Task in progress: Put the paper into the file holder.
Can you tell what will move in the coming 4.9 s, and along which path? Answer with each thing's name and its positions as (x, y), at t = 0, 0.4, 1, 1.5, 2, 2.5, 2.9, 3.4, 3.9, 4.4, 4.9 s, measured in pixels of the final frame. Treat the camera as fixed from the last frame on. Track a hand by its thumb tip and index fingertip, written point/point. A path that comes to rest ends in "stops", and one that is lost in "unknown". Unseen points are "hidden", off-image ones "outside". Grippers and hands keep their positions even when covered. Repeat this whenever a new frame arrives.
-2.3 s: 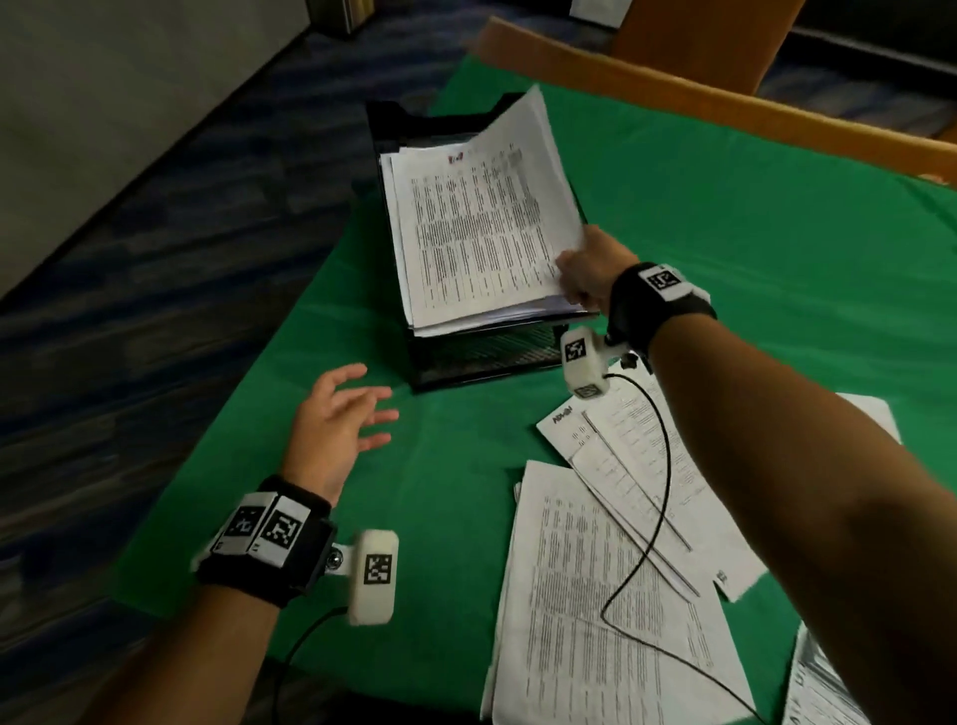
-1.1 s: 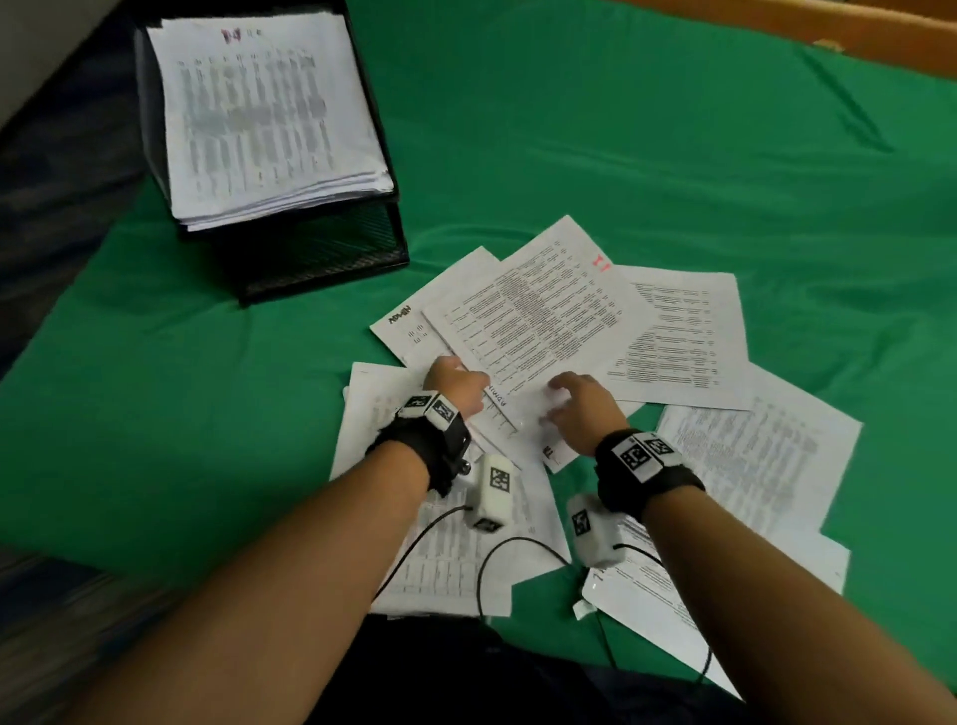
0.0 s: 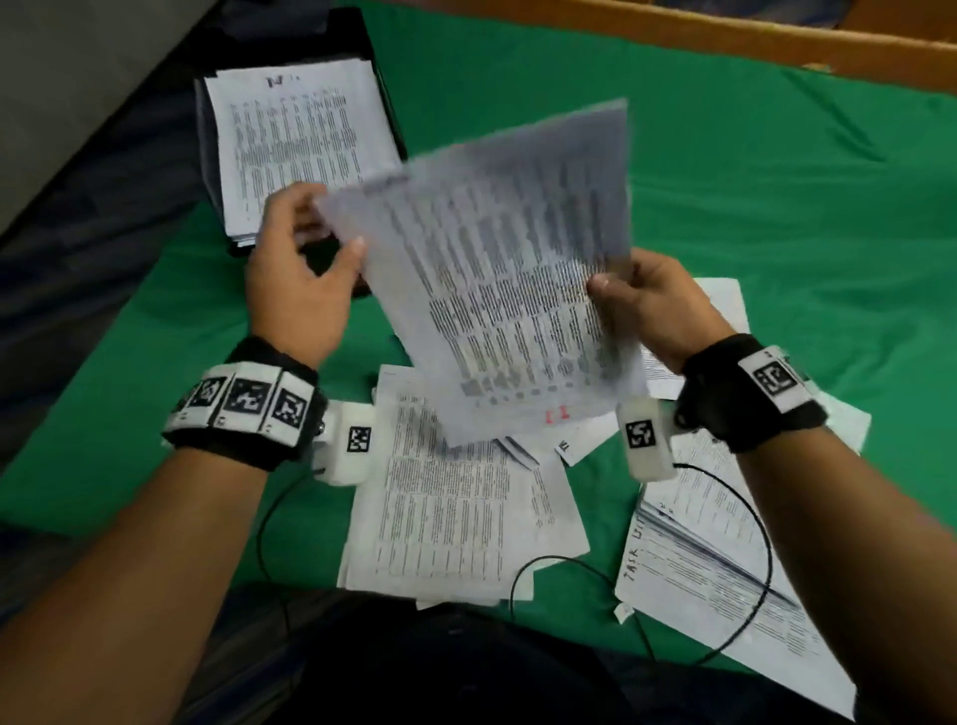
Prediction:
paper marked ADMIN and red I.T.: (501, 281) (424, 298) (390, 308) (409, 312) (449, 315) (364, 243) (270, 104) (300, 140) stops
printed paper with small Admin heading: (524, 409) (524, 409) (556, 346) (576, 304) hidden hidden hidden hidden hidden hidden hidden
paper with bold ADMIN heading: (444, 324) (444, 324) (444, 324) (444, 324) (444, 324) (444, 324) (444, 324) (444, 324) (444, 324) (500, 358) (465, 344)
paper with large HR heading: (718, 306) (718, 306) (718, 306) (718, 306) (718, 306) (718, 306) (718, 306) (718, 306) (718, 306) (718, 306) (651, 331)
left hand: (363, 244)/(339, 200) (349, 329)/(353, 298) (317, 336)/(323, 307) (329, 334)/(337, 304) (361, 346)/(369, 322) (291, 312)/(288, 277) (218, 214)/(185, 188) (221, 242)/(208, 215) (306, 281)/(308, 265) (467, 377)/(438, 363) (430, 354)/(432, 332)
right hand: (589, 282)/(581, 287) (542, 304)/(534, 333) (556, 396)/(616, 381) (603, 334)/(598, 314) (556, 312)/(531, 318) (459, 298)/(452, 284) (380, 171)/(369, 165) (378, 164)/(397, 146) (401, 209)/(438, 206) (529, 413)/(543, 393) (619, 366)/(629, 352)

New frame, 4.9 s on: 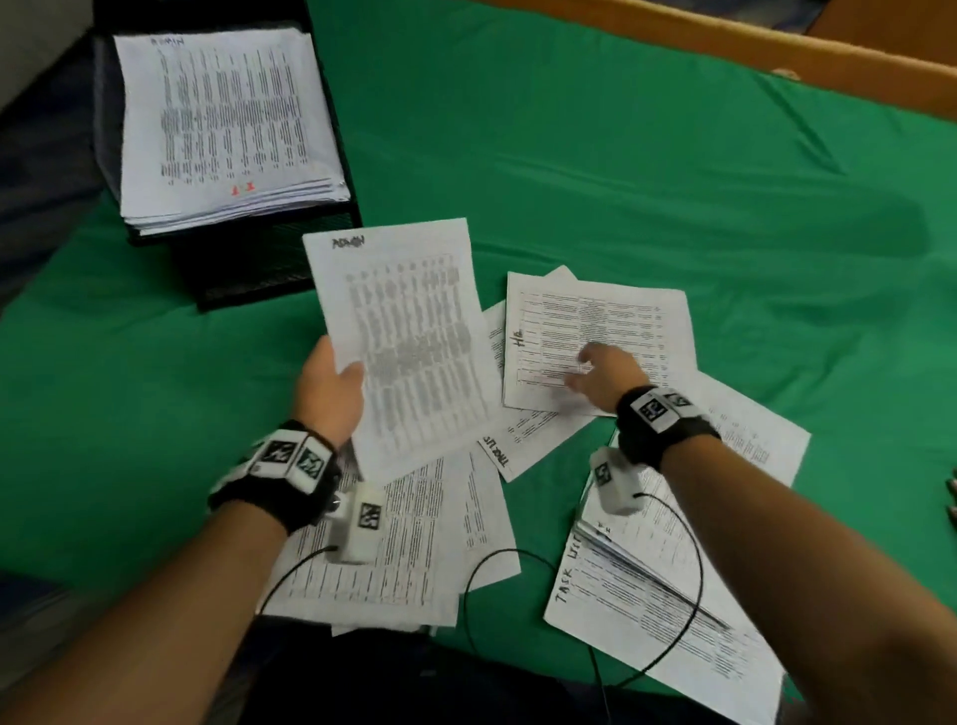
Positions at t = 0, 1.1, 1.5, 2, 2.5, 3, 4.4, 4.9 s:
paper with bold ADMIN heading: (407, 347) (354, 377) (339, 370) (392, 299) hidden hidden hidden hidden
paper with large HR heading: (598, 341) (496, 260) (357, 335) (387, 319) (261, 314) (216, 94) (228, 115) (228, 115)
paper with cursive Admin heading: (392, 538) (392, 538) (392, 538) (392, 538) (392, 538) (392, 538) (382, 497) (274, 461)
left hand: (355, 363)/(359, 338) (295, 353)/(305, 332) (302, 335)/(300, 327) (290, 317)/(277, 293) (174, 351)/(162, 308) (80, 233)/(62, 204) (315, 455)/(289, 430) (159, 428)/(168, 403)
right hand: (563, 377)/(576, 362) (575, 342)/(573, 302) (416, 444)/(421, 434) (443, 342)/(438, 356) (377, 367)/(369, 355) (323, 170)/(307, 165) (426, 471)/(465, 453) (449, 450)/(483, 431)

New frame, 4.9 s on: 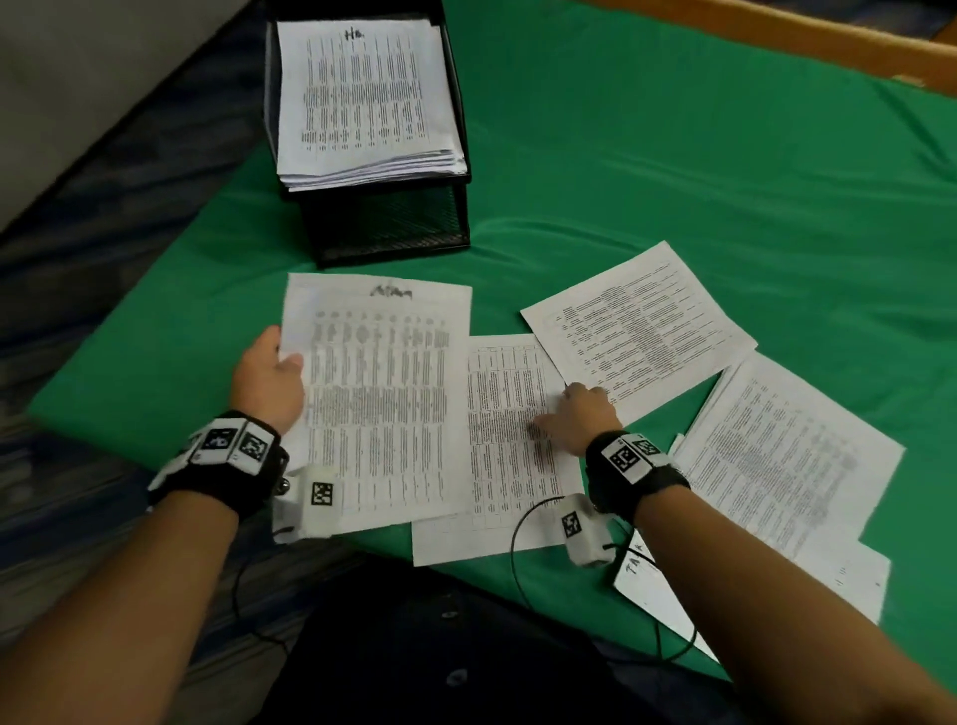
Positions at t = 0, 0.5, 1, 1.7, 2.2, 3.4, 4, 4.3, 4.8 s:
paper with cursive Admin heading: (377, 404) (316, 383) (302, 387) (418, 365) (393, 289) (365, 98) stops
printed paper with tiny corner label: (508, 441) (487, 438) (486, 413) hidden hidden hidden hidden hidden hidden
paper with small I.T. heading: hidden hidden (447, 532) (447, 532) (447, 532) (447, 532) (473, 434) (479, 447) (441, 419)
left hand: (295, 355)/(301, 337) (222, 350)/(232, 333) (208, 359)/(217, 332) (320, 318)/(334, 314) (300, 290)/(305, 261) (286, 237)/(287, 212) (408, 408)/(387, 381) (413, 414)/(416, 402) (375, 386)/(381, 370)
right hand: (532, 415)/(563, 405) (502, 436)/(563, 393) (547, 375)/(545, 369) (523, 298)/(493, 310) (475, 313)/(471, 295) (432, 136)/(467, 137) (524, 437)/(557, 424) (526, 444)/(549, 430) (589, 425)/(604, 402)

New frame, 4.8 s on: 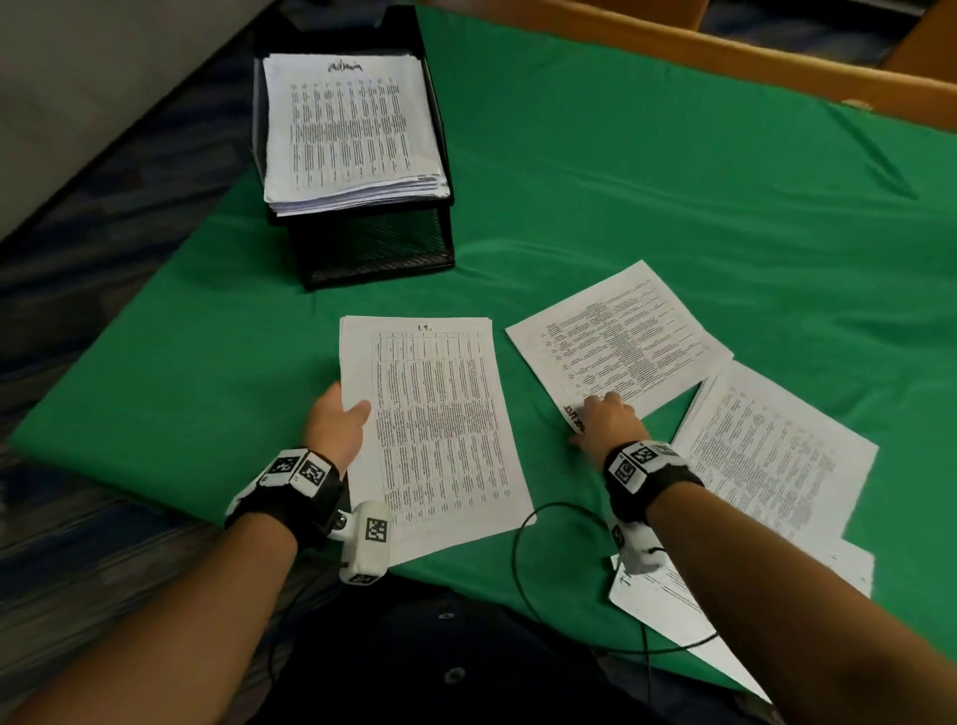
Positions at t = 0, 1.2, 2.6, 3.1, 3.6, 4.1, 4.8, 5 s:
paper with small I.T. heading: (431, 433) (315, 239) hidden hidden hidden hidden hidden hidden
paper with bold TASK LIST heading: (619, 344) (442, 345) (346, 127) (353, 131) stops
stapled papers marked H.R.: (775, 456) (775, 456) (775, 456) (775, 456) (775, 456) (733, 476) (634, 383) (597, 353)
left hand: (364, 404)/(371, 388) (374, 320)/(366, 281) (227, 238)/(221, 215) (338, 272)/(342, 250) (610, 438)/(614, 425) (639, 504)/(616, 463) (567, 305)/(601, 274) (484, 314)/(412, 260)
right hand: (575, 435)/(590, 412) (504, 285)/(532, 284) (411, 160)/(427, 152) (455, 220)/(483, 229) (734, 502)/(773, 500) (751, 535)/(797, 542) (692, 355)/(702, 359) (678, 351)/(664, 344)

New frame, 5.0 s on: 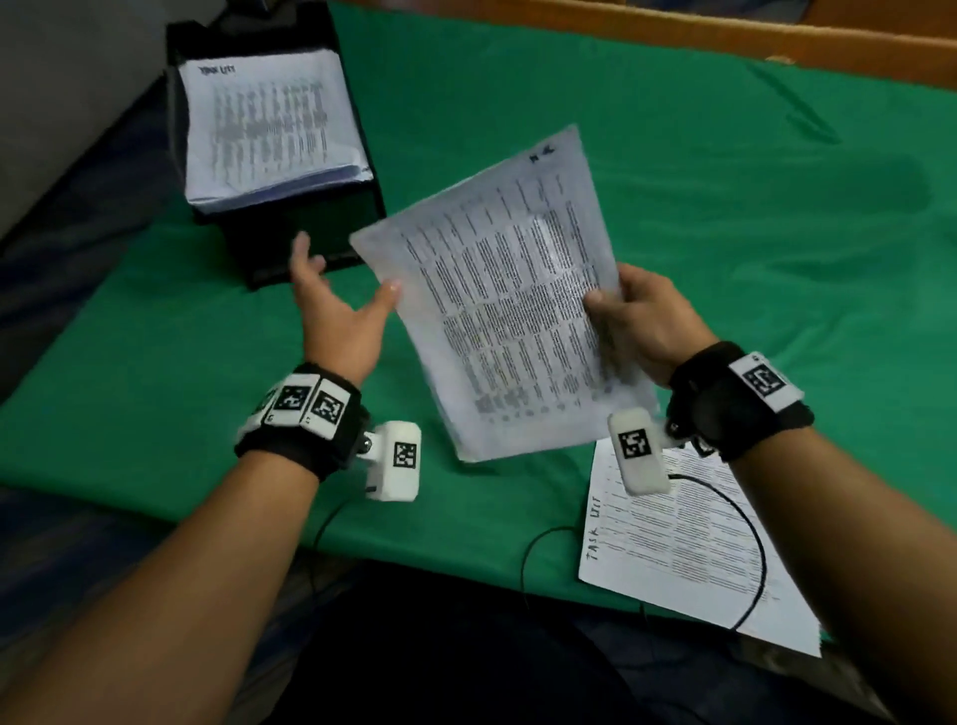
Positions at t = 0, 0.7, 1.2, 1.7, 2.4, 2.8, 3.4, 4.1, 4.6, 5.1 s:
stapled papers marked H.R.: (508, 306) (454, 360) (452, 357) (457, 366) (476, 356) (394, 313) (251, 183) (231, 63) (254, 112) (249, 121)
paper with thin TASK LIST heading: (695, 538) (695, 538) (688, 528) (681, 544) (609, 274) (410, 170) (116, 18) outside (146, 13) (143, 9)
left hand: (394, 280)/(319, 235) (384, 348)/(388, 326) (382, 350)/(383, 324) (388, 357)/(392, 330) (382, 325)/(392, 304) (309, 307)/(315, 294) (186, 220)/(185, 192) (150, 163)/(133, 150) (143, 200)/(131, 179) (161, 193)/(160, 174)
right hand: (586, 297)/(574, 292) (627, 487)/(637, 412) (627, 486)/(638, 414) (623, 456)/(605, 417) (588, 228)/(583, 224) (472, 301)/(473, 280) (322, 180)/(316, 170) (298, 84)/(314, 94) (319, 121)/(348, 120) (299, 151)/(325, 141)

